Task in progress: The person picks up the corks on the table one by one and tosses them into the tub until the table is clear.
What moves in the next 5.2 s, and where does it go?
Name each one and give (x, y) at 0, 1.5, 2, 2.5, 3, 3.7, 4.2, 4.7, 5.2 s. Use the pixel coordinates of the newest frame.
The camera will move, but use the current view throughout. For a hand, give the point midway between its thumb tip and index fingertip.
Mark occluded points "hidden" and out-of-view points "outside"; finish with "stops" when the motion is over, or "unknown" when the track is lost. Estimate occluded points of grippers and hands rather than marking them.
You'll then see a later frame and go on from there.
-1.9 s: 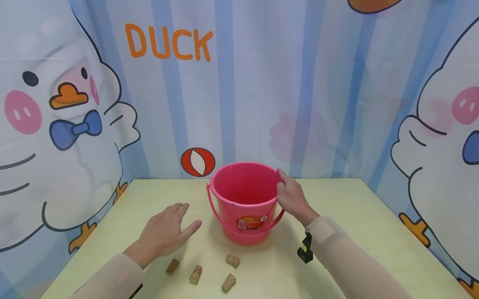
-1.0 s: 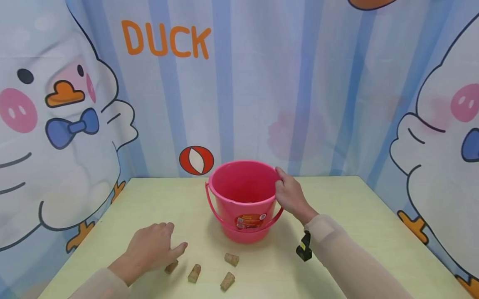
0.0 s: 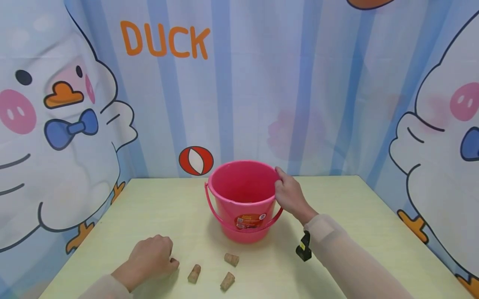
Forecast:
brown cork: (173, 263) (177, 248) (181, 238) (185, 227) (188, 217) (193, 209) (198, 201) (206, 194) (216, 188)
left hand: (176, 253) (182, 243) (186, 233) (192, 225) (195, 215) (200, 207) (205, 201) (212, 194) (219, 189)

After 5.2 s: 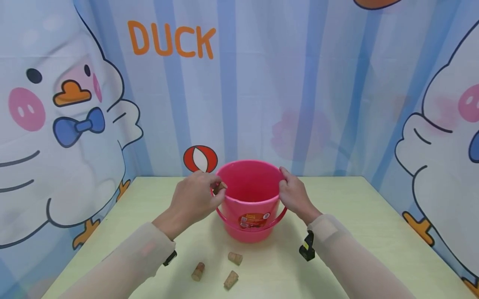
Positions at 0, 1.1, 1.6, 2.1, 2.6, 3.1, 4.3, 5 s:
brown cork: (221, 187) (241, 186) (246, 187) hidden hidden hidden hidden hidden
left hand: (224, 188) (242, 186) (247, 188) (248, 185) (240, 182) (231, 183) (215, 193) (210, 211)

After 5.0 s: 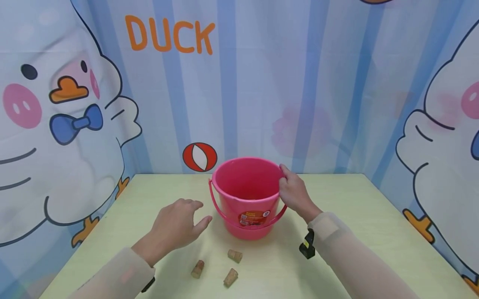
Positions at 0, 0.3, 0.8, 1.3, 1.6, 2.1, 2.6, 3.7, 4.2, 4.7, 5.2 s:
brown cork: (198, 268) (198, 268) (198, 268) (198, 268) (198, 268) (198, 268) (198, 268) (199, 267) (201, 261) (204, 250) (209, 237)
left hand: (209, 209) (209, 216) (207, 227) (206, 237) (205, 242) (205, 251) (202, 258) (201, 260) (204, 254) (209, 245) (213, 235)

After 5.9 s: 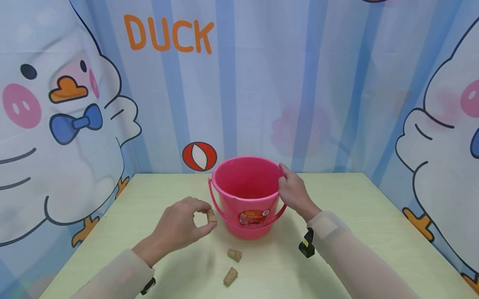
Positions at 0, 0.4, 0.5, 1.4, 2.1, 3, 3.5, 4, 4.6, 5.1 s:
brown cork: (211, 217) (215, 207) (217, 205) (226, 190) (235, 183) (243, 182) hidden hidden hidden hidden
left hand: (216, 213) (219, 205) (220, 202) (228, 191) (236, 184) (243, 183) (246, 180) (243, 180) (239, 183) (234, 190)

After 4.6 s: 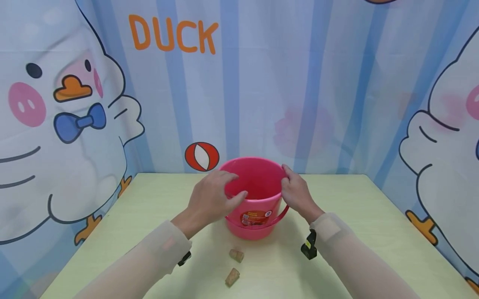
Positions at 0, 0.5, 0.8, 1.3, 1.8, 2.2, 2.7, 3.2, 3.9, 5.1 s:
left hand: (242, 184) (237, 191) (235, 194) (233, 198) (231, 207) (233, 219) (236, 237) (240, 256) (240, 265) (240, 264)

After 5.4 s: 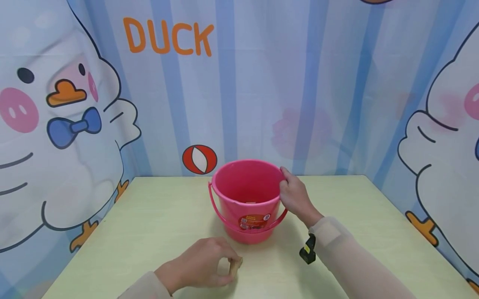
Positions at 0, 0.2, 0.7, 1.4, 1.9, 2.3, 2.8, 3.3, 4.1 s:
tan cork: (234, 269) (234, 261) (234, 244) (234, 228) (234, 215) (235, 206) (237, 195) (239, 190) (239, 184)
left hand: (239, 261) (238, 257) (239, 240) (238, 223) (238, 211) (237, 205) (239, 197) (240, 191) (240, 185)

